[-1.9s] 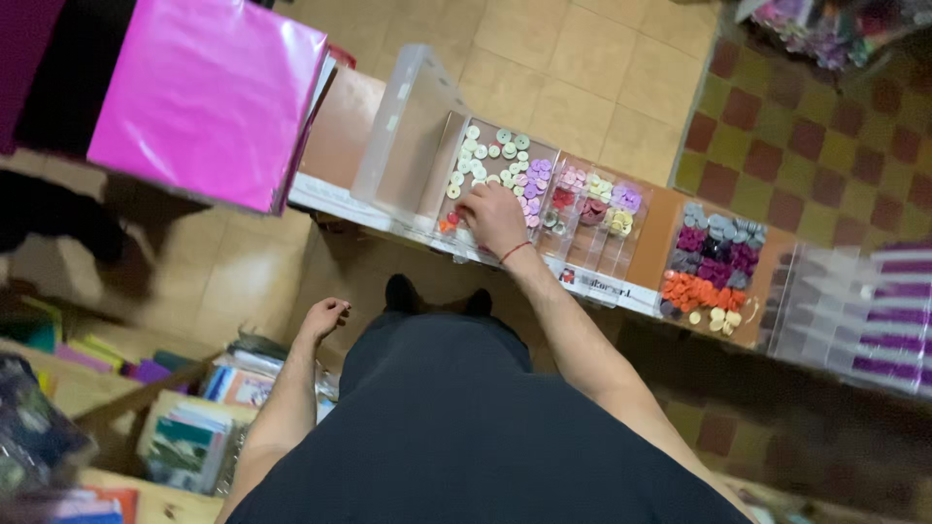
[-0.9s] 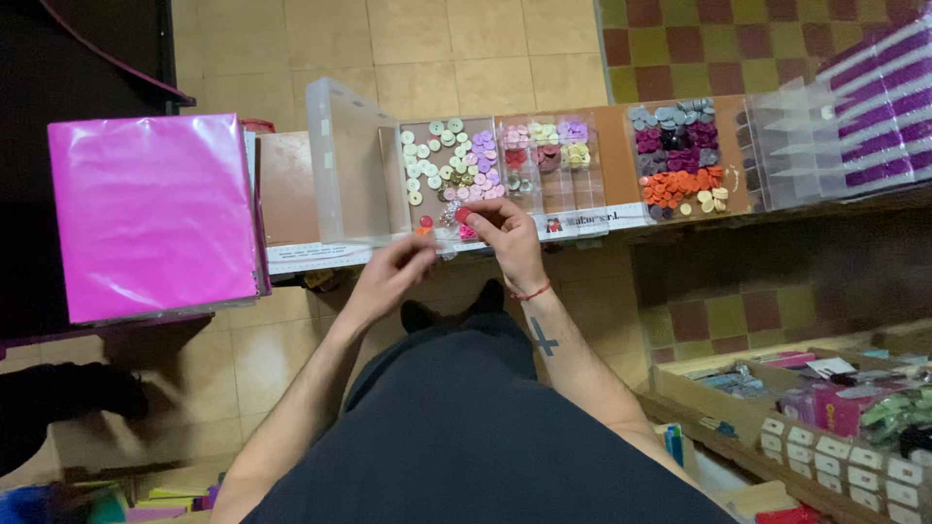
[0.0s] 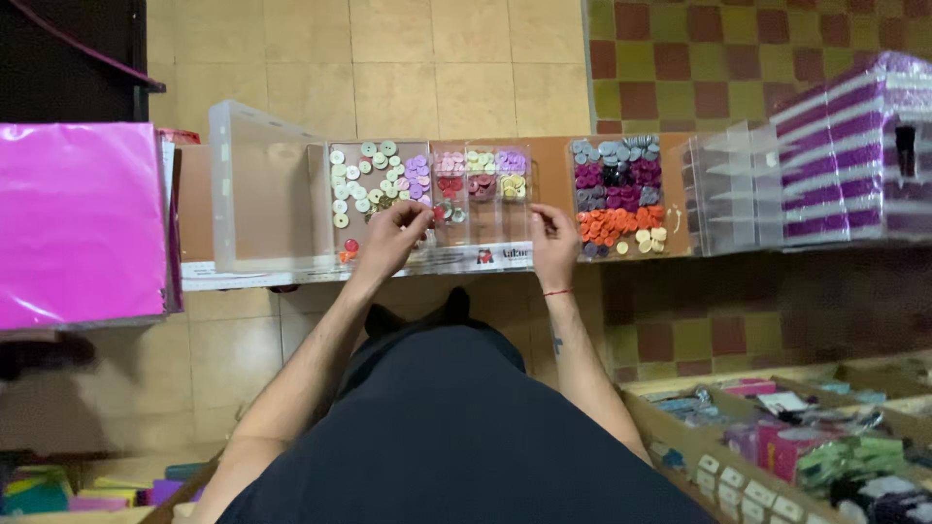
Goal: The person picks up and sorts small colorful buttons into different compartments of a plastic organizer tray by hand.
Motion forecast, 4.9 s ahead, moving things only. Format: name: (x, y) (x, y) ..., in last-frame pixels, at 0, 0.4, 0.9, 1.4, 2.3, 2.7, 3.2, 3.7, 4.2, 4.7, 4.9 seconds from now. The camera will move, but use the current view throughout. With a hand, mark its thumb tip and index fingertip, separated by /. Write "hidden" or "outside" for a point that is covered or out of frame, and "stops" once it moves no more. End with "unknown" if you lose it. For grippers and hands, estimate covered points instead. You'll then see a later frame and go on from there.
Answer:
lilac button: hidden hidden hidden hidden hidden hidden (461, 188) (501, 185) hidden hidden hidden
left hand: (432, 214)/(433, 217) (440, 183)/(444, 186) (406, 171)/(408, 180) (346, 212)/(357, 213) (423, 210)/(420, 203) (424, 205)/(419, 201) (457, 190)/(455, 188) (491, 198)/(499, 193) (504, 175)/(504, 170) (489, 142)/(488, 139) (442, 144)/(445, 137)
right hand: (534, 217)/(532, 207) (541, 209)/(533, 200) (540, 209)/(531, 204) (535, 212)/(531, 202) (541, 212)/(531, 204) (542, 212)/(532, 205) (542, 211)/(533, 204) (554, 208)/(538, 202) (539, 208)/(531, 198) stops

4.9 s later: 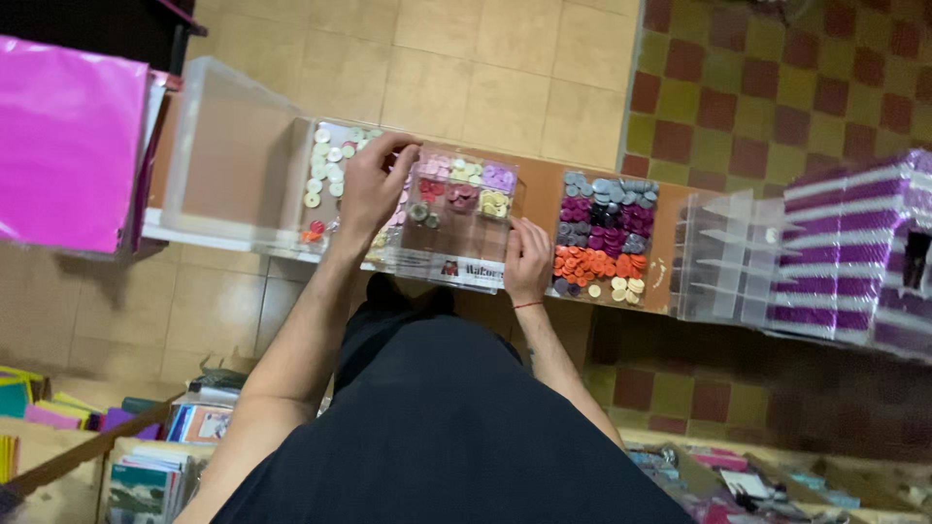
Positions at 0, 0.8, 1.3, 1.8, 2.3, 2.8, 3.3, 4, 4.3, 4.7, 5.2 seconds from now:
lilac button: hidden hidden hidden hidden (383, 197) (422, 212) (516, 192) hidden hidden hidden hidden
left hand: (415, 148)/(420, 142) (318, 328)/(312, 324) (299, 298)/(297, 303) (292, 279)/(293, 283) (298, 276)/(299, 280) (314, 272)/(313, 277) (362, 274)/(333, 272) (371, 302)/(363, 309) (398, 309)/(400, 322) (395, 168)/(396, 167) (400, 170)/(397, 160)
right hand: (513, 231)/(509, 220) (484, 206)/(484, 215) (386, 187)/(383, 164) (395, 191)/(399, 187) (381, 207)/(383, 203) (415, 218)/(427, 215) (515, 196)/(522, 190) (525, 174)/(529, 169) (521, 206)/(517, 196) (521, 216)/(516, 204) (524, 217)/(516, 206)

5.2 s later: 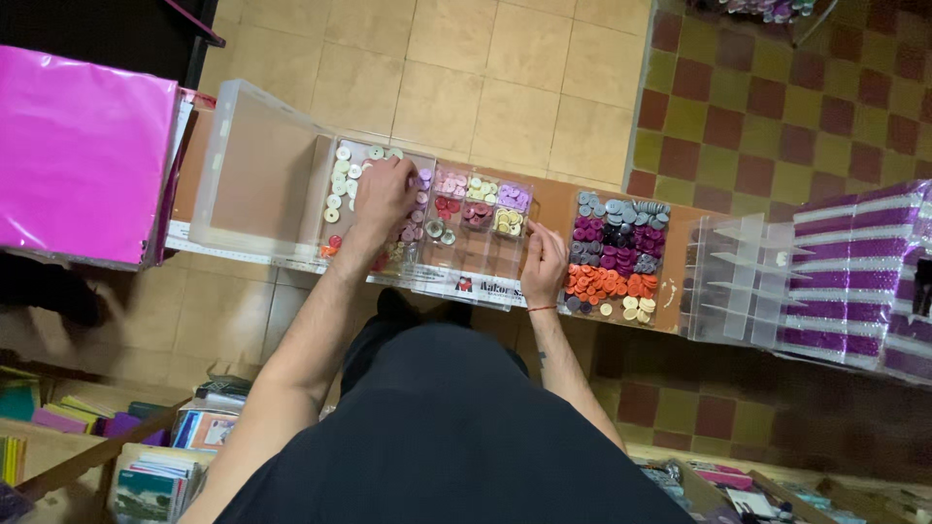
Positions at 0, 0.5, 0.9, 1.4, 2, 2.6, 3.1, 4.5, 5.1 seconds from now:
lilac button: hidden (436, 181) (474, 210) (499, 229) (513, 219) hidden hidden hidden hidden
lilac button: hidden hidden hidden hidden hidden hidden hidden (404, 203) (432, 228)
left hand: (415, 186)/(412, 176) (434, 186)/(435, 179) (474, 209)/(476, 203) (483, 229)/(496, 230) (473, 229)/(483, 222) (410, 314)/(413, 330) (357, 342)/(350, 345) (313, 295)/(313, 298) (324, 294)/(324, 298)
right hand: (536, 235)/(528, 224) (542, 233)/(530, 222) (522, 225)/(518, 213) (497, 234)/(506, 219) (514, 222)/(524, 209) (536, 186)/(538, 176) (517, 205)/(513, 191) (398, 202)/(403, 197) (430, 228)/(444, 224)

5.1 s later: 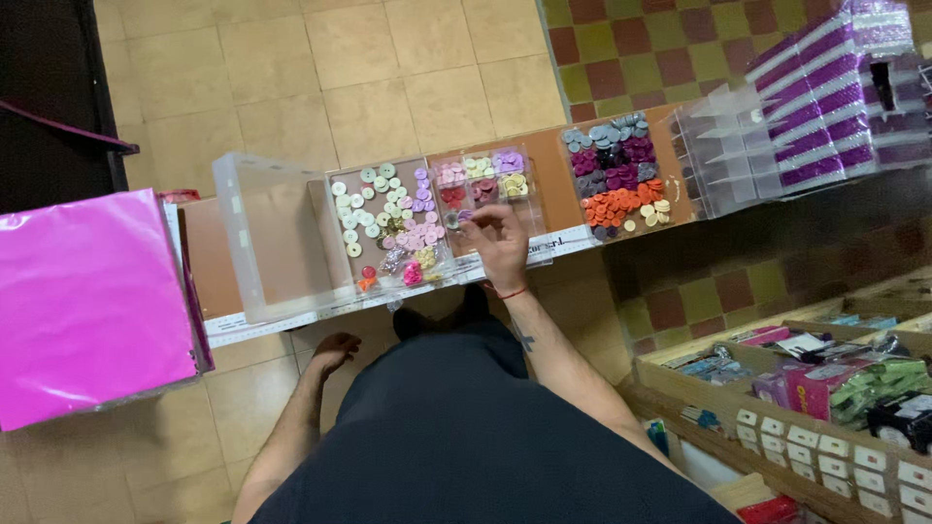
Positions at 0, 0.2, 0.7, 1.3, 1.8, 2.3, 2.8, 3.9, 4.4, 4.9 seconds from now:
lilac button: (465, 217) (499, 202) (540, 152) hidden hidden hidden hidden hidden hidden hidden
left hand: (362, 334)/(362, 338) (372, 331)/(369, 335) (398, 320)/(397, 325) (419, 325)/(412, 331) (465, 277)/(465, 282) (415, 192)/(407, 193) (487, 176)/(480, 169) (511, 166)/(506, 163) (544, 196)/(545, 198) (455, 319)/(462, 325)
right hand: (462, 217)/(474, 209) (495, 203)/(508, 196) (541, 154)/(548, 144) (532, 162)/(526, 159) (537, 181)/(525, 176) (541, 179)/(523, 175) (538, 180)/(525, 175) (541, 178)/(524, 173) (536, 181)/(521, 177) (554, 170)/(535, 163)

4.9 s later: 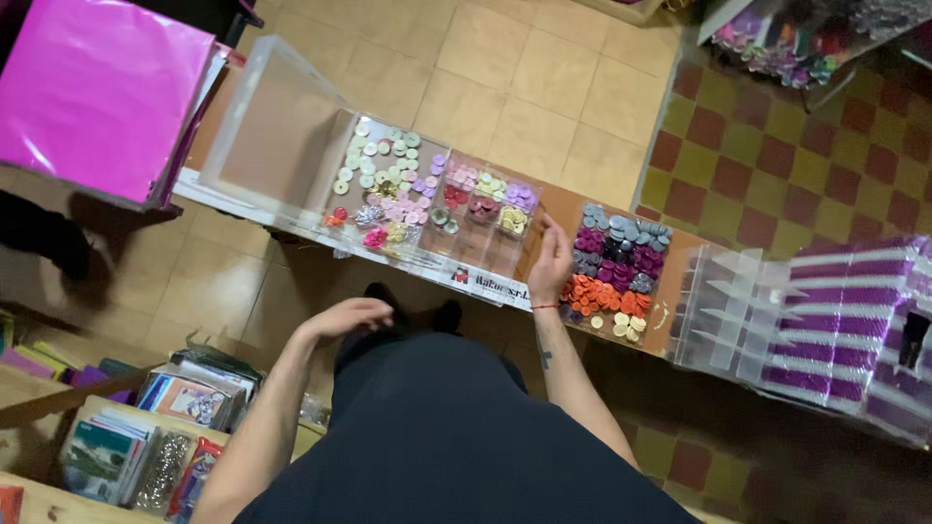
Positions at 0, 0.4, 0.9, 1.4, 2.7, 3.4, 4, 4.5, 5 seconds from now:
pale pink button: hidden hidden hidden hidden (440, 235) (449, 223) (477, 184) hidden hidden
left hand: (391, 308)/(396, 318) (326, 328)/(326, 331) (299, 276)/(299, 282) (288, 268)/(289, 273) (309, 271)/(310, 276) (323, 274)/(322, 278) (356, 272)/(348, 275) (339, 297)/(339, 299) (381, 253)/(390, 253)
right hand: (550, 232)/(540, 217) (484, 221)/(480, 205) (404, 205)/(402, 192) (399, 219)/(399, 207) (445, 239)/(442, 239) (444, 228)/(450, 225) (480, 188)/(486, 181) (502, 156)/(503, 151) (533, 227)/(537, 213)

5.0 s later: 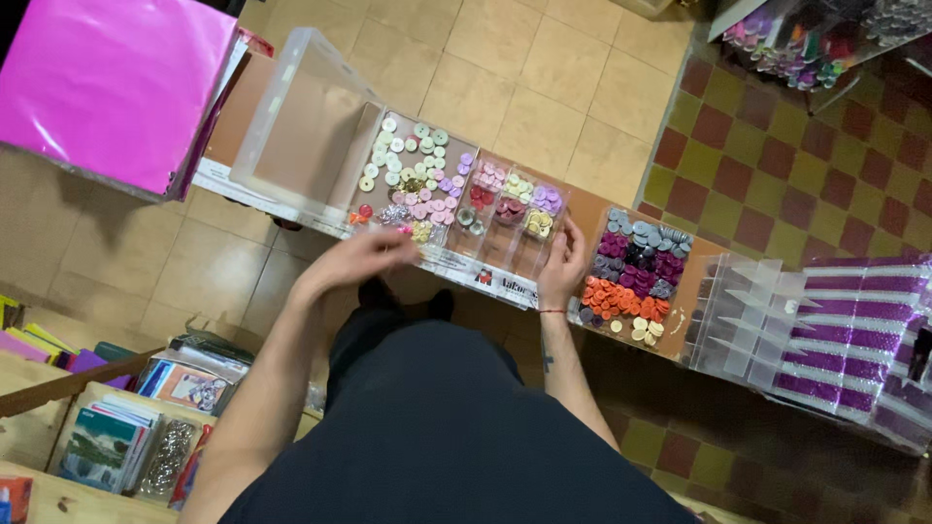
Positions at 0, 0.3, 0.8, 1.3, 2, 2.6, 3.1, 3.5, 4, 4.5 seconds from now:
pale pink button: hidden hidden (452, 188) (479, 190) (485, 187) (489, 183) hidden hidden hidden hidden
left hand: (413, 260)/(421, 260) (445, 220)/(439, 210) (451, 196)/(451, 179) (476, 195)/(474, 193) (478, 190)/(477, 195) (494, 188)/(489, 192) (490, 180)/(487, 182) (474, 164)/(467, 175) (431, 190)/(434, 208) (345, 296)/(343, 295)
right hand: (561, 236)/(565, 220) (563, 243)/(561, 223) (564, 246)/(560, 226) (563, 244)/(560, 224) (560, 242)/(557, 222) (560, 242)/(558, 223) (560, 243)/(558, 224) (563, 242)/(559, 223) (585, 239)/(572, 220) (440, 219)/(439, 213)

